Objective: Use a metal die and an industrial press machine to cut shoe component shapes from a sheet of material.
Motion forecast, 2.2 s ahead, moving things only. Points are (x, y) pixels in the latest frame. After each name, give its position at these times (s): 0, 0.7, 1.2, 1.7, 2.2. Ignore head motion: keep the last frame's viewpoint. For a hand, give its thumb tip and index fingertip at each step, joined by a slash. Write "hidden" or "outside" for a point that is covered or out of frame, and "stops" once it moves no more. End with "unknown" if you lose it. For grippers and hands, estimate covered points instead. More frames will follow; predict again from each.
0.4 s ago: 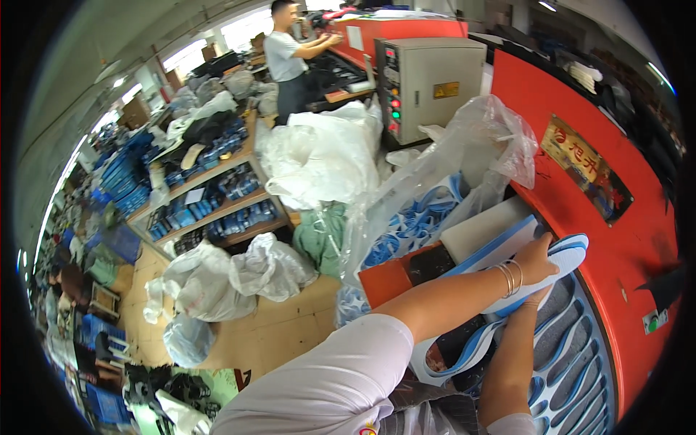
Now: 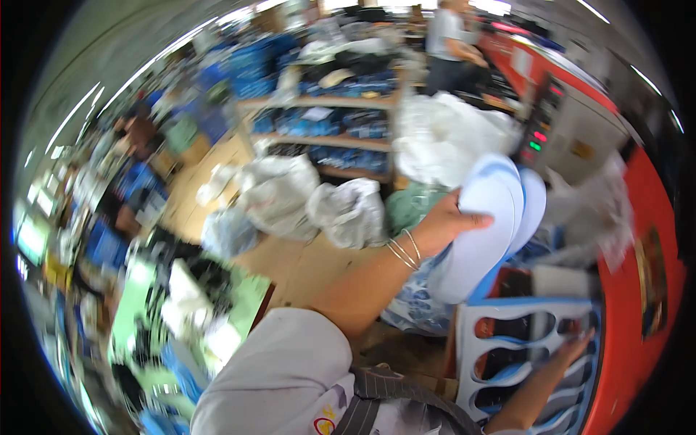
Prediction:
stack of blue and white foam soles: (486, 226) (256, 410) (227, 429) (206, 384) (185, 373)
flat white plastic bag: (198, 313) (198, 313) (188, 312) (171, 314) (171, 314)
left hand: (488, 228)/(488, 207) (254, 398)/(268, 387) (222, 432)/(229, 430) (197, 391)/(197, 382) (181, 377)/(189, 368)
right hand: (594, 329)/(584, 322) (250, 373)/(257, 381) (211, 347)/(215, 341) (209, 376)/(202, 370) (176, 341)/(174, 339)

